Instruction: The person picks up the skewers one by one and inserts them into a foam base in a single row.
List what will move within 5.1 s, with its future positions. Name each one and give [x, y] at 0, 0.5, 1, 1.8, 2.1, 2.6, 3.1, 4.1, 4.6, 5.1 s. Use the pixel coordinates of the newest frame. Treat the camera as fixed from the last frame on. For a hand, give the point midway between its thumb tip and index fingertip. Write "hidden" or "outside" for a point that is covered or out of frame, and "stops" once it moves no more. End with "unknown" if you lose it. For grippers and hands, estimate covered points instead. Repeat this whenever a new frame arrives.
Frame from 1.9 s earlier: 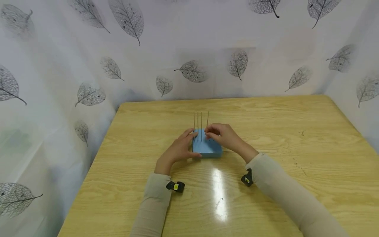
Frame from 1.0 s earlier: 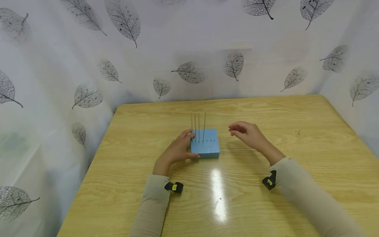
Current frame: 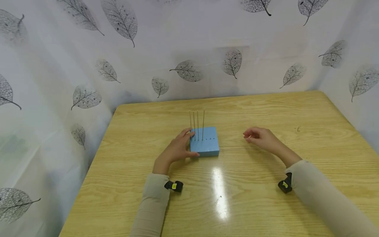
thin wooden skewer: [245, 145] [245, 145] [246, 144] [247, 135] [243, 130] [230, 116] [215, 120] [208, 120] [207, 124] [207, 124]
right hand: [245, 137] [248, 142] [247, 145] [247, 136] [242, 131] [229, 122] [214, 121] [206, 125] [205, 131] [206, 131]

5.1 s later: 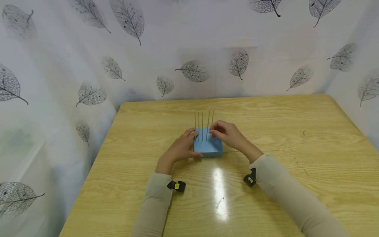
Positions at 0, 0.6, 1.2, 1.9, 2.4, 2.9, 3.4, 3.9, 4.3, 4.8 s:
thin wooden skewer: [250, 150] [250, 150] [250, 150] [250, 150] [250, 150] [250, 148] [254, 131] [239, 120] [232, 119] [221, 119]
right hand: [210, 132] [226, 132] [243, 135] [251, 143] [249, 149] [249, 149] [251, 133] [239, 123] [230, 123] [220, 122]

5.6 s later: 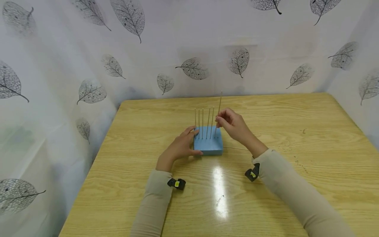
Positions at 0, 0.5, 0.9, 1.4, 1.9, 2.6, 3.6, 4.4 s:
thin wooden skewer: [219, 115] [217, 122] stops
thin wooden skewer: [249, 150] [249, 150] [249, 150] [249, 150] [249, 150] [249, 150] [250, 150] [248, 130]
right hand: [217, 119] [215, 128] [215, 129] [222, 130] [235, 135] [248, 146] [250, 149] [247, 132]

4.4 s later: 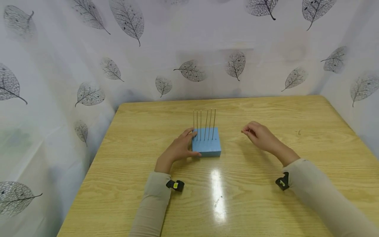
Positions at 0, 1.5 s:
thin wooden skewer: [245, 131] [222, 119]
right hand: [244, 133] [220, 124]

